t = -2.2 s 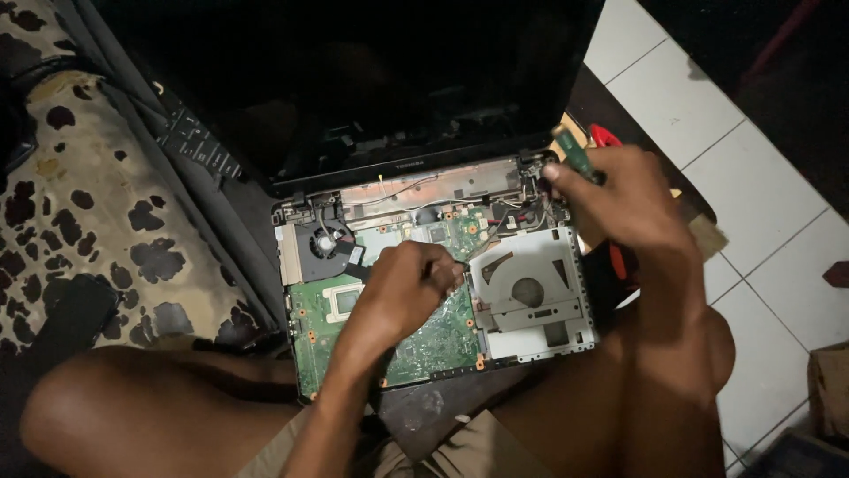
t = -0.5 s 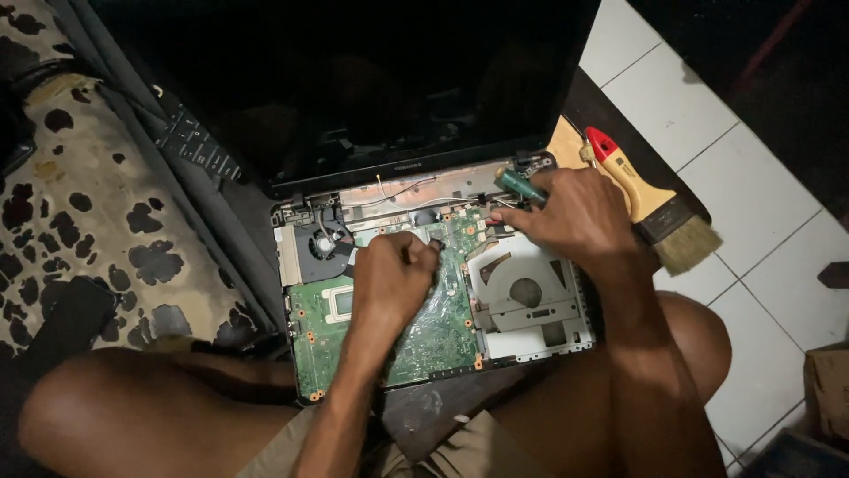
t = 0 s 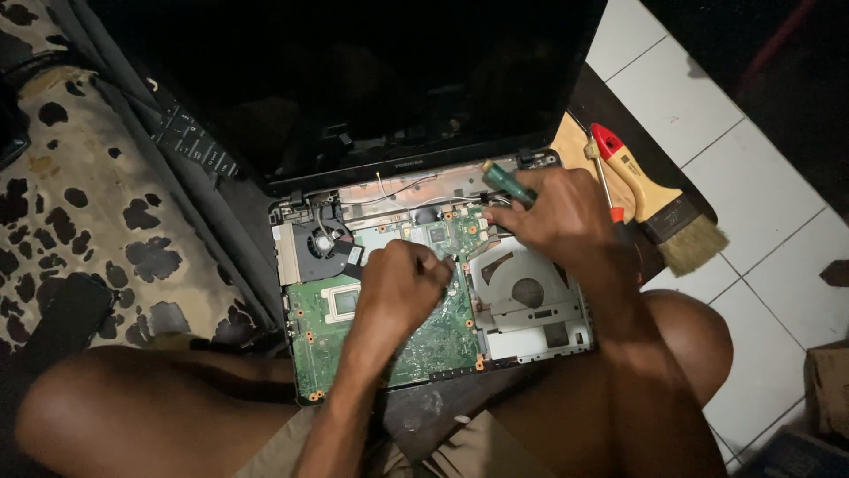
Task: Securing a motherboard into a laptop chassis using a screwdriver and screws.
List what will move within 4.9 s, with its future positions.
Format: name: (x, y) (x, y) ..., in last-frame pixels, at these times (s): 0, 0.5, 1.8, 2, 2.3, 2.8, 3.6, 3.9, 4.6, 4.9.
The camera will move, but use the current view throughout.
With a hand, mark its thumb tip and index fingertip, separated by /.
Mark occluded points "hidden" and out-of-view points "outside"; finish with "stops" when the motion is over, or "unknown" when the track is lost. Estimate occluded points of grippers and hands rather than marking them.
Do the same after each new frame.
green-handled screwdriver: (512, 187) (496, 197) (495, 197) (494, 197) (494, 197) (496, 198) (541, 168) (536, 172) (531, 175) (529, 175)
left hand: (442, 272)/(442, 292) (442, 284)/(449, 278) (441, 266)/(459, 276) (440, 265)/(461, 277) (440, 270)/(458, 279) (455, 273)/(458, 281) (449, 276)/(455, 283) (430, 272)/(463, 276) (439, 268)/(466, 267) (428, 276)/(458, 278)
right hand: (491, 212)/(525, 221) (486, 215)/(515, 232) (490, 206)/(517, 228) (489, 210)/(516, 229) (490, 209)/(516, 226) (488, 211)/(515, 228) (527, 185)/(539, 202) (523, 190)/(535, 209) (519, 192)/(542, 211) (516, 194)/(537, 210)

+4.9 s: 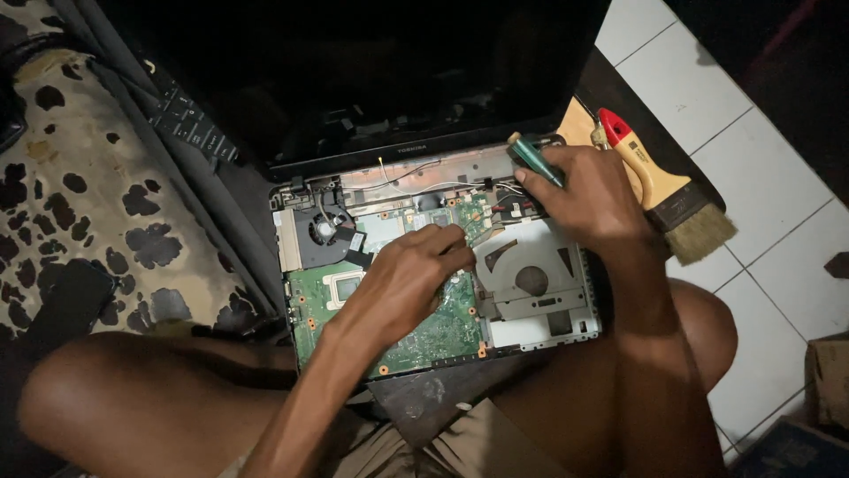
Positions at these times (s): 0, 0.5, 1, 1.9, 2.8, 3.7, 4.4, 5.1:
green-handled screwdriver: (537, 162) (605, 128) (551, 175) (540, 219) (541, 224) (546, 233) (612, 208) (549, 260)
left hand: (432, 265)/(462, 268) (459, 278)/(476, 263) (453, 269)/(459, 272) (459, 255)/(462, 265) (444, 258)/(456, 263) (454, 266)/(465, 265) stops
right hand: (523, 182)/(545, 199) (581, 148)/(589, 148) (530, 189)/(539, 222) (518, 236)/(510, 233) (512, 245)/(502, 240) (532, 266)/(518, 256) (559, 208)/(547, 215) (496, 269)/(503, 264)

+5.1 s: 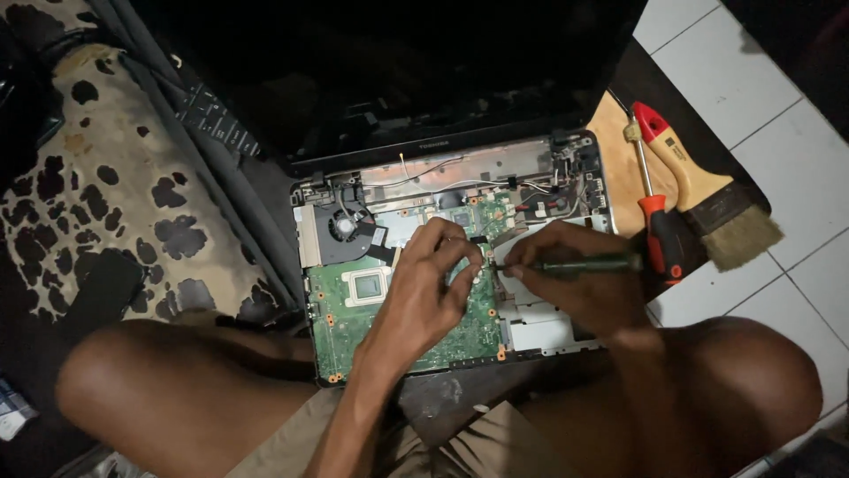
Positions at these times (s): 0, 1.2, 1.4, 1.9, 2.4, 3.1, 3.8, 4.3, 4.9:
green-handled screwdriver: (577, 266) (576, 266) (577, 265) (573, 268) (640, 249) (691, 216) (677, 203) (677, 208) (656, 206)
left hand: (475, 269)/(479, 270) (473, 269)/(478, 268) (472, 271)/(476, 273) (475, 271)/(480, 269) (478, 284)/(479, 271) (474, 260)/(490, 230) (510, 234)/(522, 220) (506, 216)/(522, 207) (519, 210)/(526, 206)
right hand: (519, 273)/(527, 267) (521, 270)/(526, 269) (521, 273)/(528, 269) (520, 272)/(527, 272) (560, 249)/(578, 248) (619, 205)/(632, 203) (624, 183)/(623, 201) (632, 179)/(629, 203) (610, 179)/(609, 198)

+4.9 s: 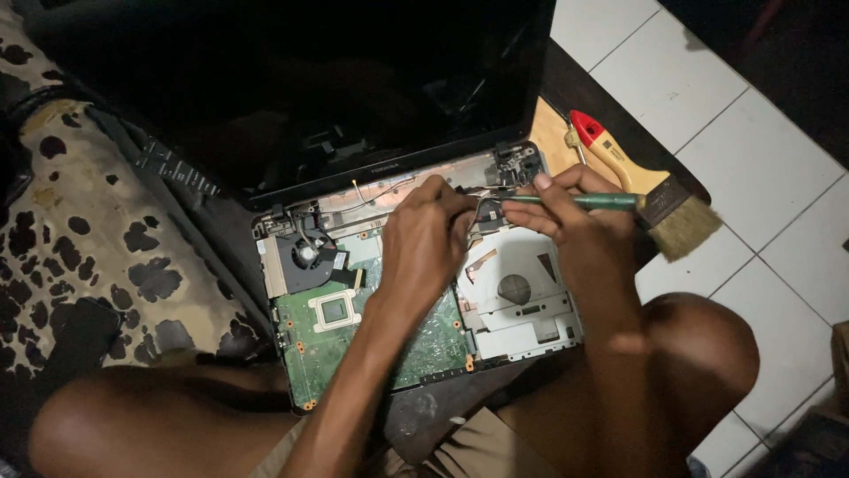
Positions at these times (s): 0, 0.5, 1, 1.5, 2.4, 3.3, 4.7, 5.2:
green-handled screwdriver: (590, 200) (607, 199) (571, 183) (562, 181) (573, 178) (566, 181) (541, 191) (501, 198)
thin black wire: hidden (486, 198) (502, 168) (495, 173) (488, 191) (484, 189) (429, 236) (413, 276)
left hand: (468, 216)/(475, 212) (481, 193)/(481, 198) (486, 158)/(492, 154) (475, 157)/(498, 144) (470, 170)/(475, 165) (465, 186)/(466, 184) (368, 277)/(379, 272) (363, 325)/(369, 327)
right hand: (545, 179)/(549, 196) (557, 176)/(563, 193) (527, 180)/(530, 218) (512, 187)/(510, 187) (519, 177)/(514, 182) (516, 178)/(511, 183) (497, 200)/(493, 197) (473, 215)/(508, 219)

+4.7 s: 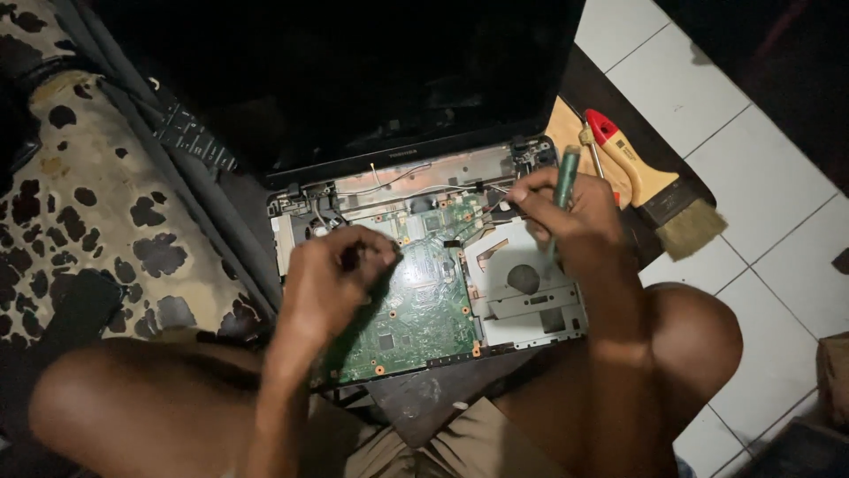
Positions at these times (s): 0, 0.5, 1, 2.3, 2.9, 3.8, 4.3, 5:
green-handled screwdriver: (564, 186) (519, 193) (517, 191) (594, 168) (545, 188) (523, 189) (512, 198) (506, 200)
thin black wire: (451, 226) (431, 266) (430, 279) (432, 289) stops
black display cable with flat connector: (355, 257) (355, 257) (355, 257) (355, 257) (363, 256) (368, 250) (371, 247) (373, 244)
left hand: (388, 264)/(400, 260) (380, 313)/(385, 315) (403, 343)/(403, 356) outside/(491, 466) (360, 263)/(369, 256) (365, 273)/(373, 239) (362, 259)/(361, 227) (357, 239)/(360, 216)
right hand: (520, 193)/(515, 190) (490, 209)/(524, 214) (483, 218)/(520, 211) (571, 161)/(572, 184) (534, 187)/(540, 207) (512, 213)/(529, 230) (503, 220)/(523, 237) (492, 221)/(511, 230)

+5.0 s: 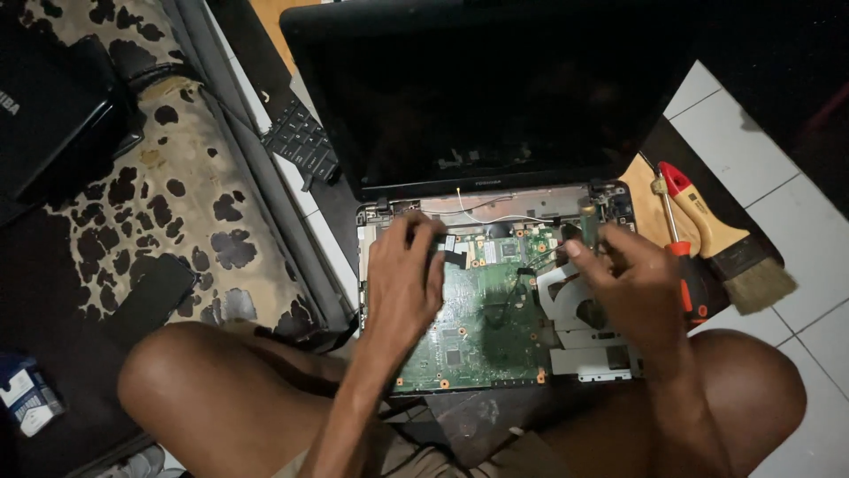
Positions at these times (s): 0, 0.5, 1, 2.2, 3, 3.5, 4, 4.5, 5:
green-handled screwdriver: (589, 230) (566, 239) (563, 239) (577, 227) (612, 216) (568, 211) (563, 203) (572, 218) (604, 207)
left hand: (441, 251)/(446, 230) (465, 258)/(457, 259) (469, 257)/(460, 251) (483, 253)/(473, 258) (476, 275)/(477, 266) (497, 414)/(502, 414) (454, 244)/(472, 239) (461, 232)/(464, 236) (451, 243)/(470, 235)
right hand: (574, 248)/(590, 258) (552, 251)/(570, 258) (548, 252)/(567, 259) (560, 238)/(556, 242) (603, 205)/(587, 225) (546, 224)/(549, 233) (562, 228)/(560, 214) (565, 237)/(557, 224) (588, 222)/(580, 204)

